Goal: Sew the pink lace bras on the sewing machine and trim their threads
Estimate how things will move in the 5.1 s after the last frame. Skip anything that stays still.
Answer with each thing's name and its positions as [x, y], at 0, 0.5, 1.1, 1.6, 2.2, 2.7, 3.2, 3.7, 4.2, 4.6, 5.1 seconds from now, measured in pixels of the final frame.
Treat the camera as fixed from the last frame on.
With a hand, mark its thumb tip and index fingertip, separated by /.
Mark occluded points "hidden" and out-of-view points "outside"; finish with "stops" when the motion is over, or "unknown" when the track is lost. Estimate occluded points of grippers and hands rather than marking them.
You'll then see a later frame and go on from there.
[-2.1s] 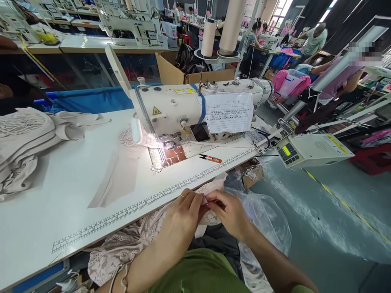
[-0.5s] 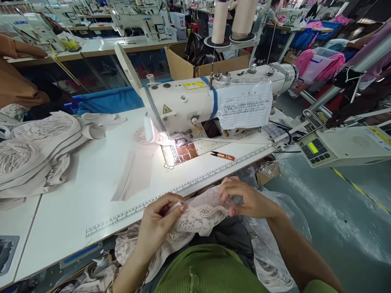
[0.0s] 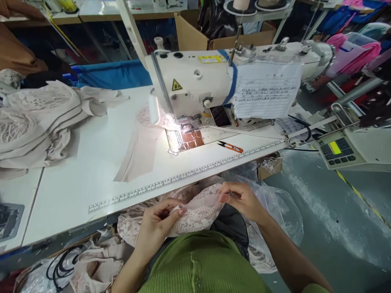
pale pink lace bra: [199, 212] [193, 210] [201, 206] [213, 210] [219, 202] [221, 198] [220, 196] [220, 196] [222, 198] stops
left hand: [183, 207]/[182, 209] [176, 212]/[176, 214] [183, 208]/[181, 208] [200, 200]/[201, 200] [216, 196]/[209, 202] [212, 194]/[205, 200] [209, 194]/[202, 201] [206, 194]/[202, 200] [208, 196]/[205, 202] [210, 197]/[206, 204] [214, 198]/[205, 206]
right hand: [221, 196]/[220, 203] [210, 196]/[219, 200] [220, 194]/[228, 189] [230, 195]/[238, 188] [247, 187]/[244, 178] [242, 191]/[243, 194] [240, 185]/[240, 186] [234, 184]/[236, 175] [238, 187]/[239, 190] [238, 183]/[238, 190] [242, 181]/[241, 187]

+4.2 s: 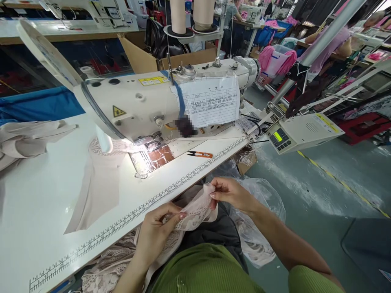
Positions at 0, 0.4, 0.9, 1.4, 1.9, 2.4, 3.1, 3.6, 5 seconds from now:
pale pink lace bra: [197, 210] [199, 209] [199, 209] [197, 212] [197, 214] [199, 213] [199, 215] [206, 209] [202, 211]
left hand: [184, 213]/[182, 220] [186, 213]/[184, 221] [189, 213]/[182, 224] [185, 213]/[176, 223] [186, 210]/[178, 221] [186, 209]/[178, 220] [187, 208]/[178, 218] [207, 208]/[204, 205] [206, 200]/[205, 203]
right hand: [208, 195]/[212, 196] [208, 190]/[212, 196] [211, 188]/[213, 193] [210, 193]/[210, 192] [210, 191]/[213, 192] [209, 191]/[211, 192] [208, 194]/[211, 196] [201, 200]/[205, 201] [207, 201]/[211, 203]

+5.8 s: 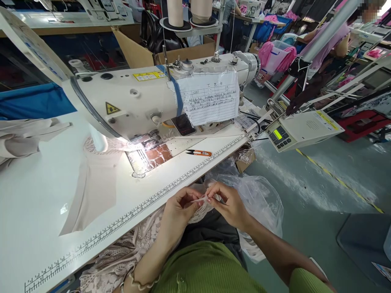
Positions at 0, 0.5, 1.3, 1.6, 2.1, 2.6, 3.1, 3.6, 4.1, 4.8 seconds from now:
left hand: [206, 200]/[200, 200] [205, 195]/[199, 201] [204, 196]/[203, 199] [205, 197]/[203, 199] [205, 193]/[203, 198] [204, 193]/[201, 197] [204, 194]/[202, 197] [204, 198]/[198, 199] [200, 198]/[192, 204] [203, 200]/[195, 207]
right hand: [206, 197]/[210, 200] [206, 195]/[212, 197] [206, 193]/[208, 195] [206, 192]/[210, 190] [212, 191]/[212, 193] [204, 200]/[209, 200] [205, 194]/[208, 193] [207, 193]/[210, 196] stops

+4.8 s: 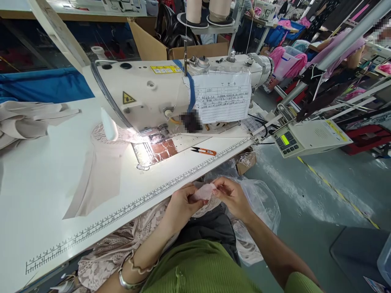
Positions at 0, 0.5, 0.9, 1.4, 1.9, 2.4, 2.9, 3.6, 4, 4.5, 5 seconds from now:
pale pink lace bra: [206, 199] [206, 198] [204, 200] [204, 203] [203, 207] [197, 207] [197, 208] [199, 210] stops
orange thread snips: [204, 151] [204, 151] [204, 151] [204, 151] [200, 149] [207, 169] [205, 189] [203, 193] [204, 193] [204, 192] [200, 194]
left hand: [206, 198]/[197, 204] [210, 195]/[205, 196] [210, 192]/[205, 194] [208, 190]/[205, 193] [207, 196]/[202, 202] [202, 198]/[199, 203] [201, 199]/[197, 204] [201, 197]/[198, 203] [201, 197]/[198, 203] [200, 197]/[198, 202] [197, 199]/[197, 203]
right hand: [212, 189]/[214, 192] [211, 188]/[214, 193] [210, 190]/[213, 195] [208, 194]/[212, 197] [200, 150]/[198, 151] [203, 171]/[201, 176] [203, 188]/[207, 193] [201, 192]/[205, 194] [201, 193]/[205, 195] [200, 193]/[205, 195] [198, 196]/[202, 196]

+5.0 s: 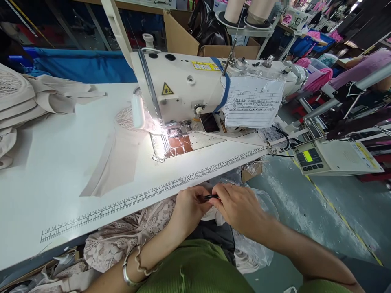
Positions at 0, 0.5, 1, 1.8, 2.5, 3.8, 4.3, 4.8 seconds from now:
pale pink lace bra: [212, 213] [211, 213] [212, 207] [208, 202] [212, 205] stops
orange thread snips: [214, 196] [213, 197] [226, 159] [228, 192] [222, 189] [225, 189] [219, 190] [218, 185]
left hand: [211, 201]/[209, 205] [209, 202]/[208, 207] [215, 197]/[207, 205] [211, 189]/[208, 193] stops
right hand: [212, 198]/[216, 199] [211, 200]/[215, 200] [223, 160]/[222, 158] [212, 192]/[215, 195] [218, 183]/[212, 190] [214, 191]/[212, 190] [212, 189]/[209, 193] [213, 184]/[210, 188]

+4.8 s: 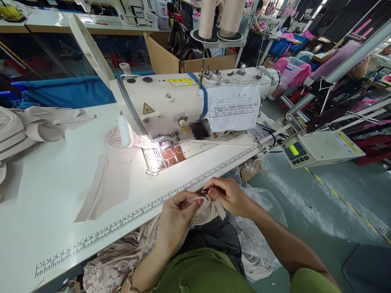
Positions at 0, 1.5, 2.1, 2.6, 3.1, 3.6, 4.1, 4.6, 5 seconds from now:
pale pink lace bra: [207, 210] [198, 203] [199, 203] [201, 202] [202, 204] [196, 215] [189, 219] [201, 215] [173, 207]
orange thread snips: [209, 191] [219, 187] [225, 184] [232, 181] [230, 175] [223, 156] stops
left hand: [204, 199]/[202, 201] [199, 195]/[195, 199] [197, 201]/[189, 205] [194, 205]/[187, 213] [192, 203]/[182, 210] [192, 204]/[183, 213] [188, 207]/[179, 215] [182, 224]/[193, 234] [172, 228]/[181, 211]
right hand: [205, 190]/[204, 195] [201, 188]/[206, 189] [209, 183]/[212, 186] [215, 181]/[217, 184] [215, 173]/[216, 177] [203, 170]/[201, 164] [189, 218]/[194, 210] [219, 192]/[216, 202] [206, 230]/[193, 199]

